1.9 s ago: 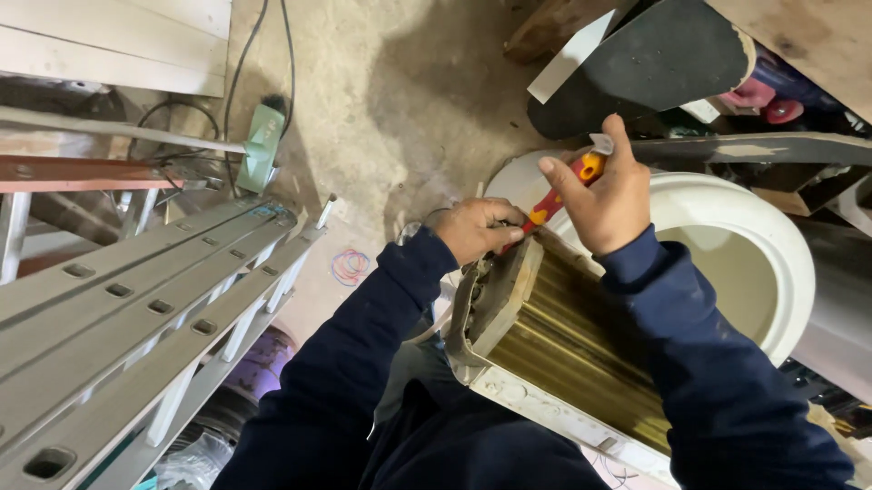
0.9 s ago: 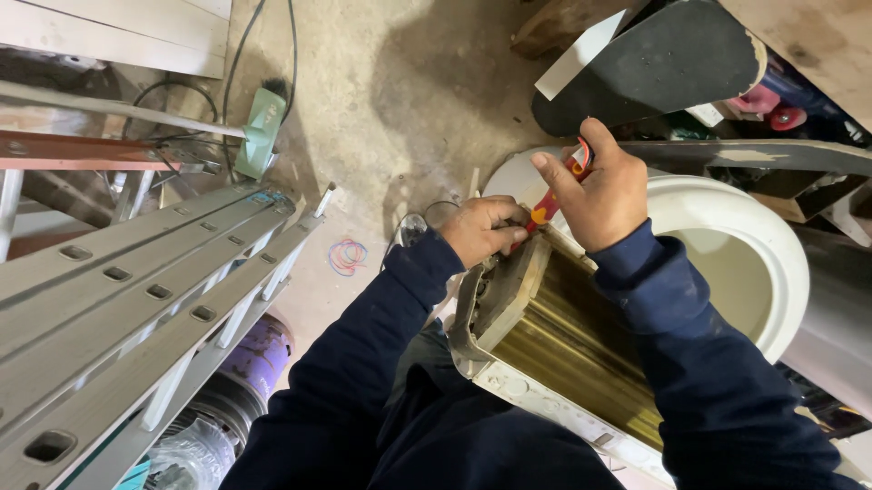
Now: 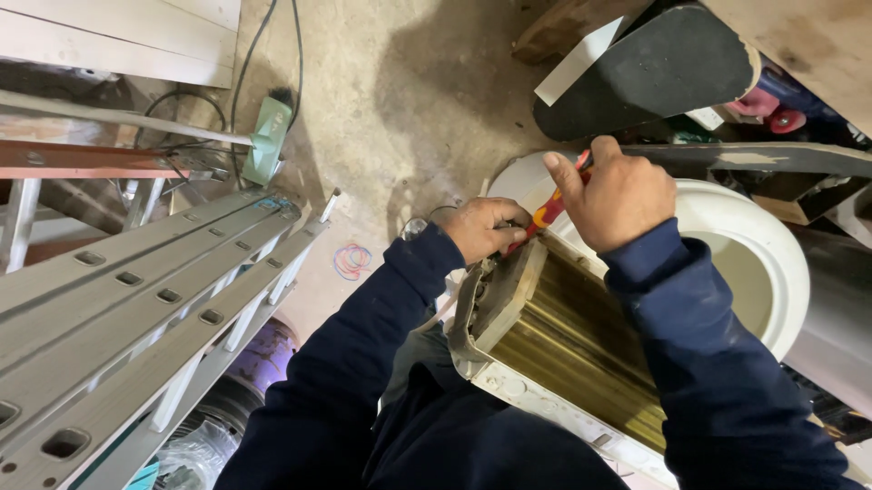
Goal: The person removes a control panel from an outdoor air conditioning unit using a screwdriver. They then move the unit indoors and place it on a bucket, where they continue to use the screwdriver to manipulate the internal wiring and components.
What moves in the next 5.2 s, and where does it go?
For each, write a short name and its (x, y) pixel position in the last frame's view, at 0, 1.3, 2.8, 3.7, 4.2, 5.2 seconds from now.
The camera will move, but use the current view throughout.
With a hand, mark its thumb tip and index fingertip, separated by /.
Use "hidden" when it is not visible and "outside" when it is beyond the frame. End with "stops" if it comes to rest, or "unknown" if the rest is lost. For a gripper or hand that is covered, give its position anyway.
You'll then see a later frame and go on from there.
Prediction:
red and yellow screwdriver: (549, 211) (552, 216) (551, 213) (542, 231) (547, 234) (522, 286)
left hand: (523, 234)/(529, 226) (547, 231)/(542, 208) (554, 238)/(543, 200) (491, 258)/(492, 240) (492, 270)/(490, 261) (501, 268)/(500, 258)
right hand: (548, 161)/(594, 162) (561, 194)/(576, 175) (554, 198)/(572, 158) (555, 222)/(570, 175) (547, 203)/(575, 161) (521, 260)/(542, 227)

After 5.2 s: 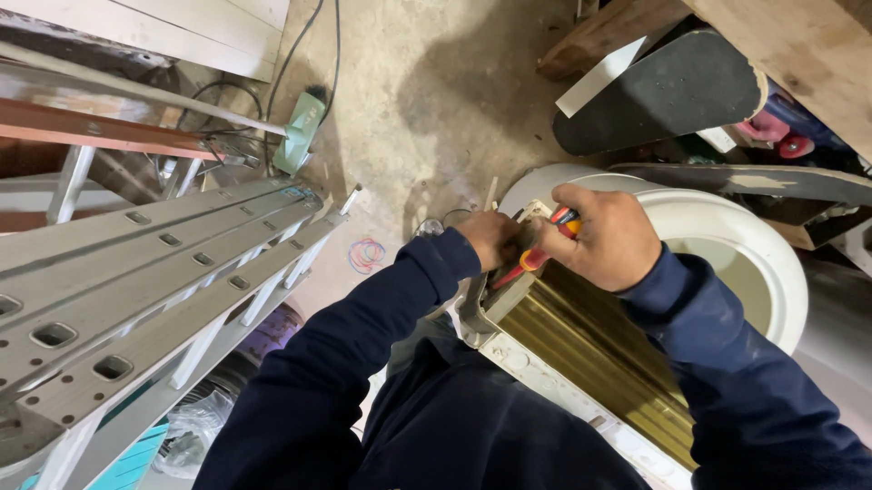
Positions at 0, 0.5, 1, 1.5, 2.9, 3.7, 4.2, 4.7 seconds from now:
red and yellow screwdriver: (537, 253) (544, 249) (542, 248) (542, 249) stops
left hand: (516, 251)/(515, 243) (514, 250)/(514, 241) (515, 249)/(523, 243) (518, 245)/(508, 237) (565, 269)/(543, 242) (562, 276)/(544, 246) (561, 273)/(547, 251) (546, 282)/(535, 249)
right hand: (538, 229)/(558, 203) (553, 210)/(578, 195) (546, 215)/(569, 194) (550, 212)/(573, 195) (563, 265)/(564, 212) (550, 244)/(574, 184) (550, 262)/(554, 212) (555, 243)/(571, 191)

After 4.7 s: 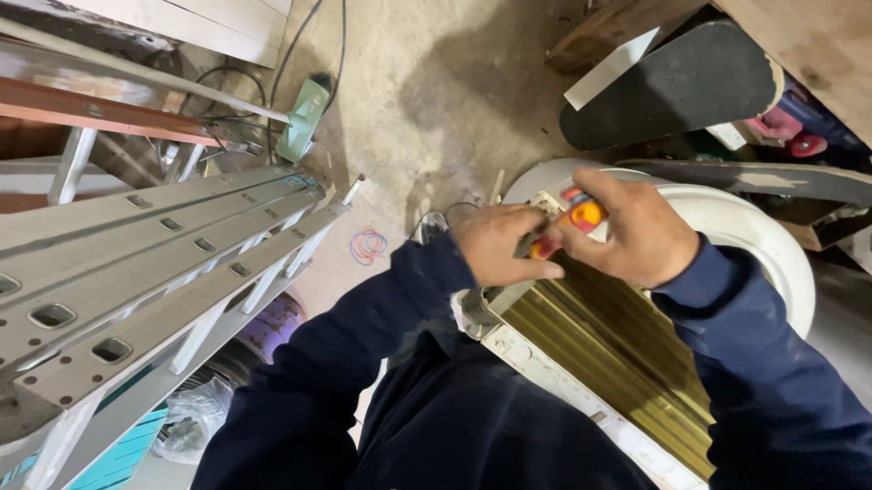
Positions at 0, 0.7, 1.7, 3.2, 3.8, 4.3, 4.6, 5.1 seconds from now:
red and yellow screwdriver: (555, 238) (548, 240) (580, 234) outside outside outside outside outside
white air conditioner unit with gold fins: (634, 367) (634, 367) (747, 399) outside outside outside outside outside
left hand: (551, 271)/(540, 238) (491, 280)/(485, 275) (501, 275)/(507, 260) (630, 452)/(662, 432) (646, 468)/(669, 440) outside/(822, 477) (836, 489)/(823, 473) (819, 445)/(819, 429)
right hand: (561, 232)/(578, 179) (552, 233)/(576, 170) (592, 233)/(599, 167) outside outside outside outside outside

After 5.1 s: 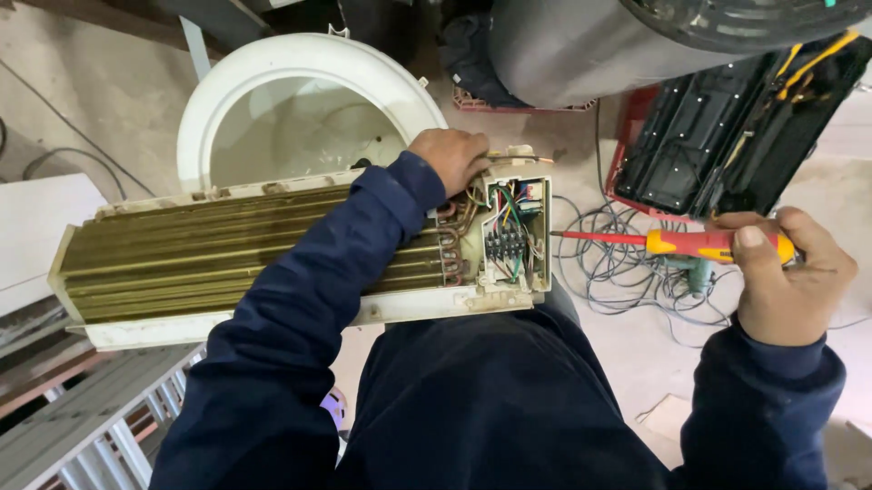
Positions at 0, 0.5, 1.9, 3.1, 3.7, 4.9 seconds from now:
red and yellow screwdriver: (679, 244) (686, 303) (660, 305) (614, 284) (627, 283) (606, 271)
white air conditioner unit with gold fins: (316, 255) (316, 264) (359, 238) (366, 243) (371, 229) (324, 274)
left hand: (489, 164)/(482, 150) (480, 266)/(516, 163) (548, 215)/(477, 148) (548, 280)/(546, 276) (548, 283)/(541, 277) (573, 274)/(572, 258)
right hand: (750, 234)/(748, 239) (760, 308)/(782, 293) (690, 302)/(685, 298) (650, 268)/(638, 270) (651, 280)/(649, 270) (647, 262)/(645, 243)

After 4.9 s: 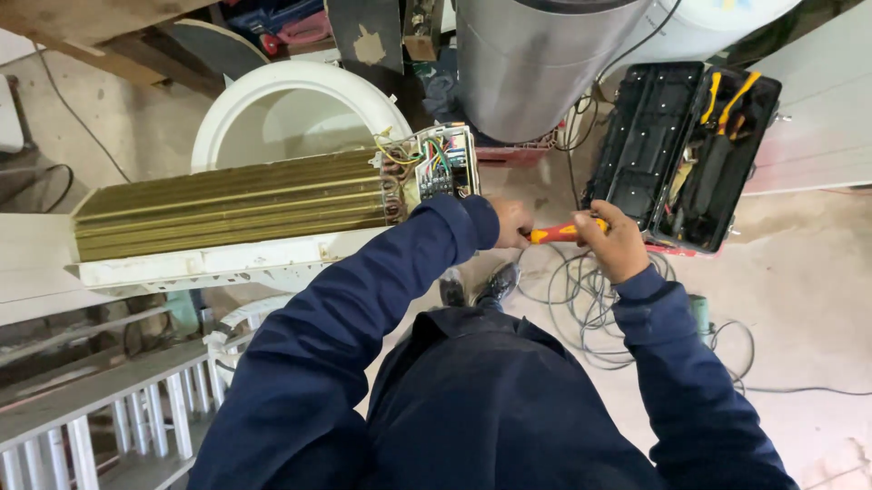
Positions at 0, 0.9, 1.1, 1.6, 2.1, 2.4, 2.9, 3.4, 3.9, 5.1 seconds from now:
left hand: (524, 247)/(524, 236) (521, 249)/(519, 232) (517, 250)/(519, 236) (515, 256)/(514, 236) (511, 248)/(511, 234) (514, 253)/(514, 234) (471, 243)/(466, 236) (469, 279)/(472, 262) (480, 260)/(475, 249) (471, 237)/(467, 237)
right hand: (580, 219)/(582, 210) (578, 222)/(580, 208) (583, 230)/(580, 220) (573, 230)/(577, 227) (575, 229)/(585, 209) (582, 225)/(576, 221) (584, 228)/(585, 212) (582, 221)/(582, 211) (583, 217)/(578, 201) (580, 227)/(572, 199)

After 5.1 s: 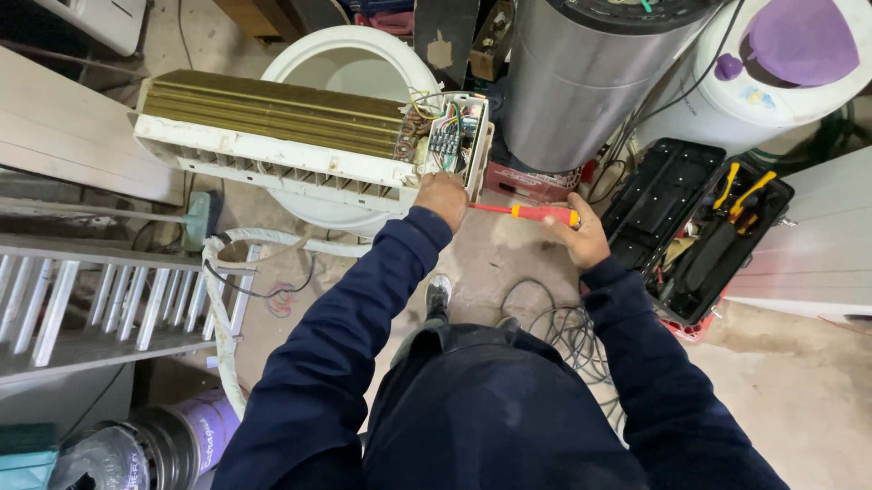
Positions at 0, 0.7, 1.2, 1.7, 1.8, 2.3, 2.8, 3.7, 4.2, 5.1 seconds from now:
red and yellow screwdriver: (529, 212) (587, 243) (517, 238) (481, 207) (481, 206) (480, 200) (513, 259) (510, 233) (512, 231) (517, 230)
left hand: (458, 201)/(455, 202) (423, 246)/(425, 244) (444, 211)/(441, 223) (440, 209)/(441, 210) (440, 209)/(441, 209) (440, 210)/(440, 210) (469, 254)/(473, 257) (473, 224)/(474, 238) (477, 222)/(478, 236) (484, 223)/(486, 238)
right hand: (552, 216)/(556, 197) (632, 237)/(623, 215) (515, 263)/(507, 245) (458, 213)/(462, 215) (457, 212)/(463, 214) (458, 206)/(463, 211) (504, 262)/(517, 254) (539, 234)/(531, 240) (543, 230)/(538, 232) (546, 222)/(547, 246)

